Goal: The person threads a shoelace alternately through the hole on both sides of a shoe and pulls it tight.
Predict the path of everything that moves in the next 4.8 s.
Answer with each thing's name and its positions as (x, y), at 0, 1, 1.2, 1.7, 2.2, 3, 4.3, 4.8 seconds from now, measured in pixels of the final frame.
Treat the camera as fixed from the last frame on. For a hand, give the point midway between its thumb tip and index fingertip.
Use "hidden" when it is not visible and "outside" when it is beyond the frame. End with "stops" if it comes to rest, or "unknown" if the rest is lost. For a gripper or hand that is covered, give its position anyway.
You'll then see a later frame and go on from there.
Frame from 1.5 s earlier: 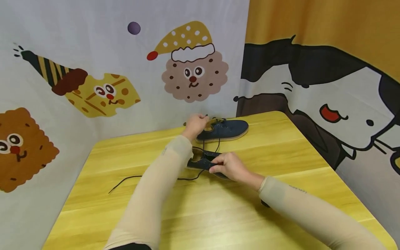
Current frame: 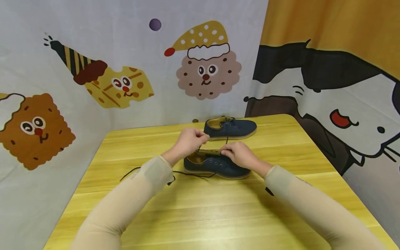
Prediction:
black shoelace: (199, 175) (203, 177) (203, 177) (203, 178) (203, 178) (203, 142) (187, 153) (192, 142)
left hand: (209, 139) (217, 158) (218, 159) (221, 158) (218, 144) (154, 107) (132, 143) (135, 106)

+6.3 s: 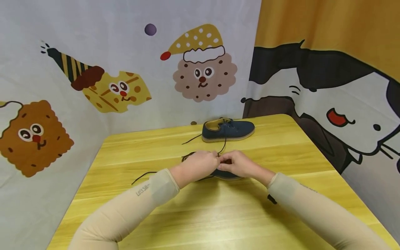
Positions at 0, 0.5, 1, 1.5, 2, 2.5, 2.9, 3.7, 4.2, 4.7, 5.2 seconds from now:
black shoelace: (189, 154) (195, 153) (202, 154) (198, 181) (198, 181) (196, 180) (195, 181) (179, 157) (181, 157) (179, 177) (177, 179)
navy blue shoe: (219, 173) (222, 174) (210, 170) stops
left hand: (216, 165) (220, 170) (202, 165) (211, 165) (212, 166) (201, 159) (197, 160) (128, 149) (138, 170) (139, 184) (143, 158)

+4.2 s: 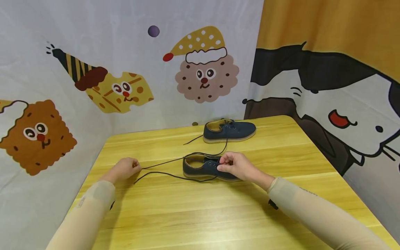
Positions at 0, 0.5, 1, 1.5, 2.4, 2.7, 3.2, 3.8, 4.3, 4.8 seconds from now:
black shoelace: (182, 158) (181, 177) (178, 179) (190, 157) (199, 180) (200, 182) stops
left hand: (140, 170) (141, 183) (145, 158) (200, 135) (216, 154) (218, 156) (215, 150) (214, 156) (217, 155) (203, 154)
right hand: (220, 168) (221, 167) (222, 162) (219, 161) (220, 161) (220, 159) (219, 156) stops

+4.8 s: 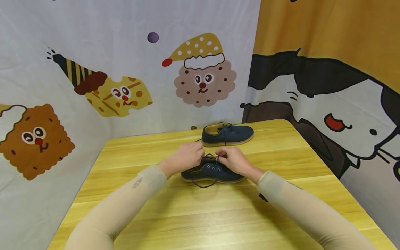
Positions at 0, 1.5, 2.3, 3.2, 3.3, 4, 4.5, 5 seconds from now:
black shoelace: (201, 186) (183, 160) (183, 160) (182, 152) (183, 150) (179, 162) stops
left hand: (202, 157) (130, 166) (187, 150) (208, 166) (208, 166) (211, 169) stops
right hand: (217, 157) (218, 160) (212, 168) stops

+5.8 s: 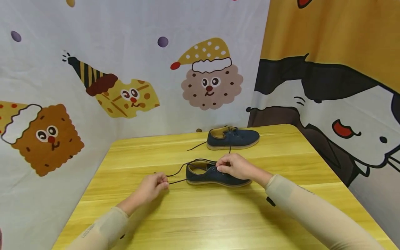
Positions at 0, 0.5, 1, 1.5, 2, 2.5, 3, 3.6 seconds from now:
black shoelace: (187, 164) (186, 164) (186, 164) (186, 166) (189, 186) (191, 186) stops
left hand: (169, 185) (149, 188) (155, 174) (167, 158) (207, 159) (208, 167) (210, 167) (216, 162)

